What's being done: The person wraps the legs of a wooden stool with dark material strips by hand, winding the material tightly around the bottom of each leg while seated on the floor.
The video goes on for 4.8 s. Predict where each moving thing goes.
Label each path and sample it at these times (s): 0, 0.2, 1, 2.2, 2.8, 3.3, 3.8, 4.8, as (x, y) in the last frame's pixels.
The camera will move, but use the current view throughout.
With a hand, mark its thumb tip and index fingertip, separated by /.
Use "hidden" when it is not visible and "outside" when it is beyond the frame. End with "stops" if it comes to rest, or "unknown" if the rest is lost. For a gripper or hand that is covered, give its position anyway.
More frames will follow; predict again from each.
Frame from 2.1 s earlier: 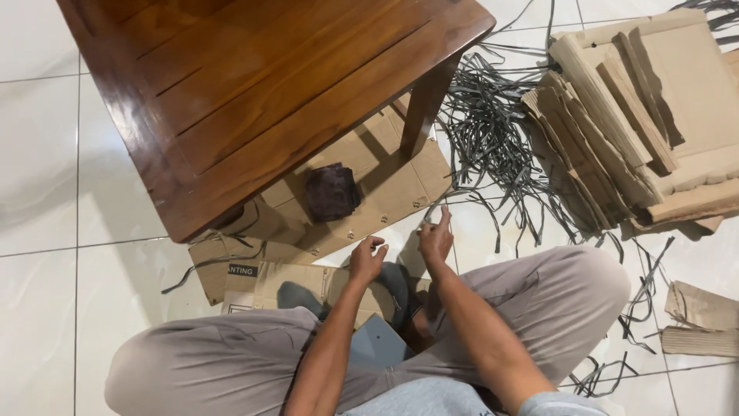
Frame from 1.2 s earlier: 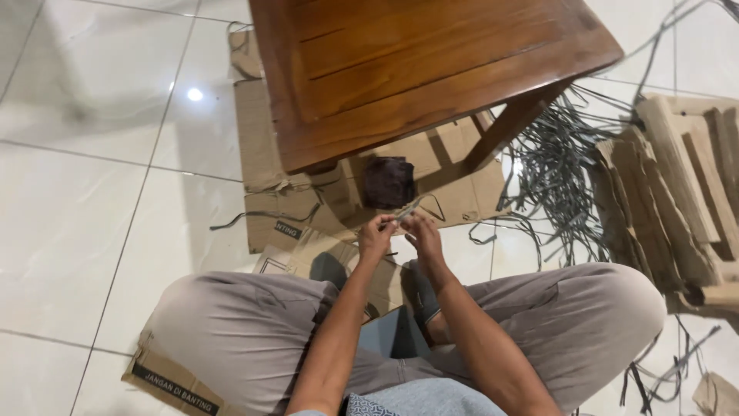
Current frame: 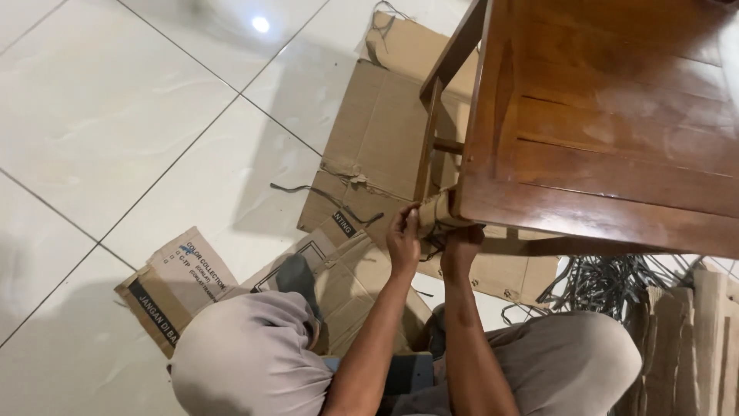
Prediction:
left hand: (414, 212)/(419, 204) (416, 205)/(421, 198) (436, 220)/(433, 227) (429, 236)/(423, 239) (422, 237)/(424, 230) (429, 239)/(427, 235) (421, 245)/(419, 236) (424, 256)/(419, 248)
right hand: (452, 226)/(450, 217) (453, 227)/(452, 219) (461, 254)/(453, 257) (457, 258)/(458, 250) (454, 259)/(457, 254) (451, 255)/(452, 251) (440, 248)/(442, 246) (434, 245)/(439, 246)

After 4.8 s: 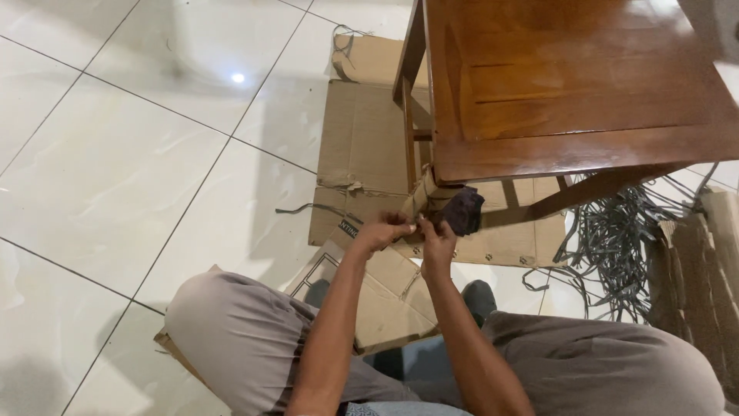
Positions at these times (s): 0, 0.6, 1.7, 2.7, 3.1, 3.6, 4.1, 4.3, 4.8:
left hand: (415, 232)/(410, 227) (402, 239)/(406, 232) (412, 233)/(412, 231) (410, 208)/(411, 213) (411, 210)/(412, 211) (413, 221)/(413, 212) (404, 220)/(405, 220) (404, 221)/(404, 220) (403, 205)/(399, 206)

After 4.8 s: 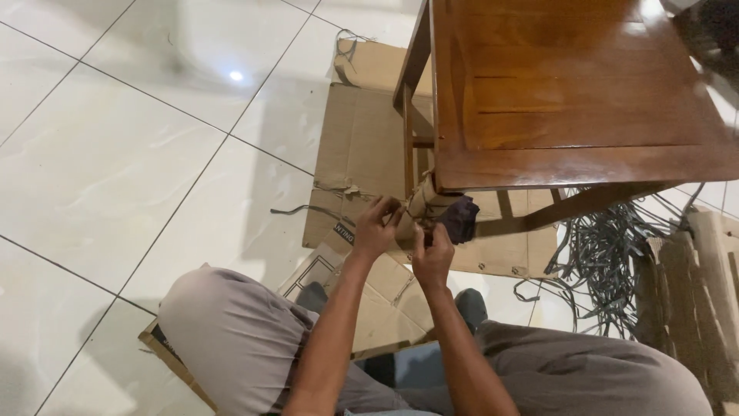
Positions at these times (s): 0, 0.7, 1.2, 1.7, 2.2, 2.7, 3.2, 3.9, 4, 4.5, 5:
left hand: (404, 208)/(401, 208) (398, 204)/(396, 206) (392, 216)/(389, 213) (403, 234)/(399, 231) (403, 227)/(405, 218) (407, 216)/(404, 217) (400, 226)/(405, 221) (403, 217)/(404, 213) (403, 215)/(403, 211) (406, 206)/(404, 204) (406, 208)/(402, 204)
right hand: (420, 227)/(422, 228) (418, 232)/(416, 234) (412, 232)/(411, 230) (407, 232)/(404, 224) (411, 229)/(410, 227) (410, 225)/(417, 220) (408, 227)/(409, 222) (408, 229)/(410, 222) (410, 229)/(412, 223) (411, 240)/(412, 241) (404, 248)/(403, 252)

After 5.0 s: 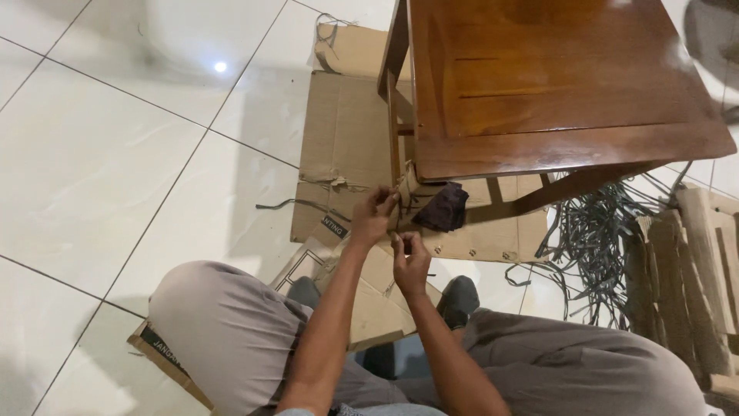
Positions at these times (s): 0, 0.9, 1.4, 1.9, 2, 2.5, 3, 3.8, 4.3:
dark tying strip: hidden hidden hidden hidden hidden (569, 253) (540, 261) (479, 246) (436, 245)
small thin cutter blade: hidden (418, 258) (424, 284) (428, 285) (427, 286) (424, 286) (425, 285) (425, 273) hidden
left hand: (400, 198)/(396, 194) (416, 270)/(413, 270) (418, 293)/(416, 287) (420, 300)/(420, 290) (419, 299)/(419, 290) (414, 300)/(416, 292) (416, 295)/(414, 290) (417, 278)/(419, 272) (422, 242)/(419, 240)
right hand: (399, 238)/(398, 242) (449, 244)/(450, 244) (541, 269)/(551, 272) (553, 251)/(557, 252) (548, 261)/(548, 262) (564, 254)/(579, 247) (535, 263)/(546, 263) (471, 260)/(488, 244) (415, 253)/(414, 257)

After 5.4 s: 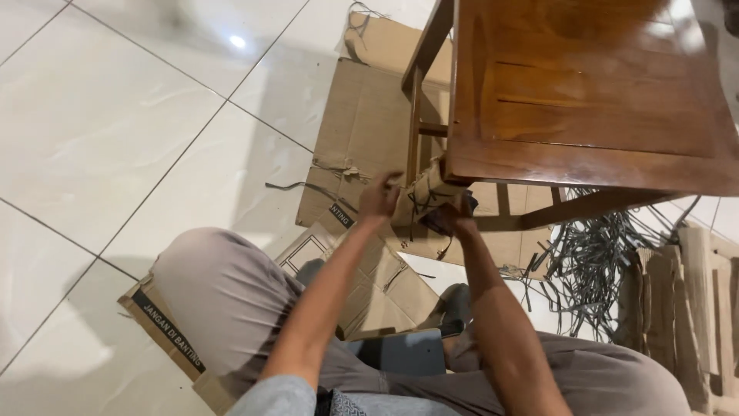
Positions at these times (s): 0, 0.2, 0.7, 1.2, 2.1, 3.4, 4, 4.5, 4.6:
dark tying strip: (446, 237) (460, 231) (462, 239) (419, 187) (421, 218) (413, 228) stops
left hand: (398, 188)/(404, 174) (402, 185)/(423, 168) (410, 187)/(420, 168) (406, 179)/(406, 181) (405, 211)/(402, 210) (408, 221)/(404, 222) (412, 227)/(405, 224) (400, 229)/(400, 220) (405, 230)/(401, 222)
right hand: (460, 198)/(439, 195) (456, 192)/(437, 189) (462, 195)/(448, 187) (455, 191)/(440, 184) (442, 216)/(438, 220) (423, 227)/(423, 230) (414, 221)/(418, 220) (416, 224)/(417, 223) (408, 222)/(411, 223)

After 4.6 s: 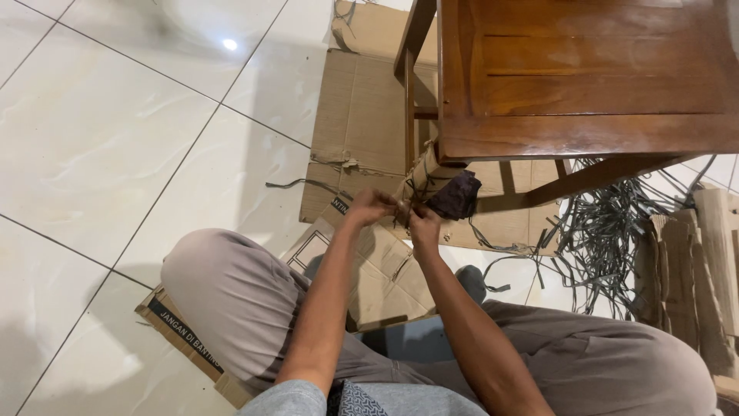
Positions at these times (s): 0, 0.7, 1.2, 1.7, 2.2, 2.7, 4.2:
left hand: (399, 213)/(395, 205) (397, 213)/(395, 209) (392, 185)/(392, 197) (402, 192)/(398, 195) (403, 198)/(397, 198) (397, 208)/(396, 203) (394, 201)/(400, 196)

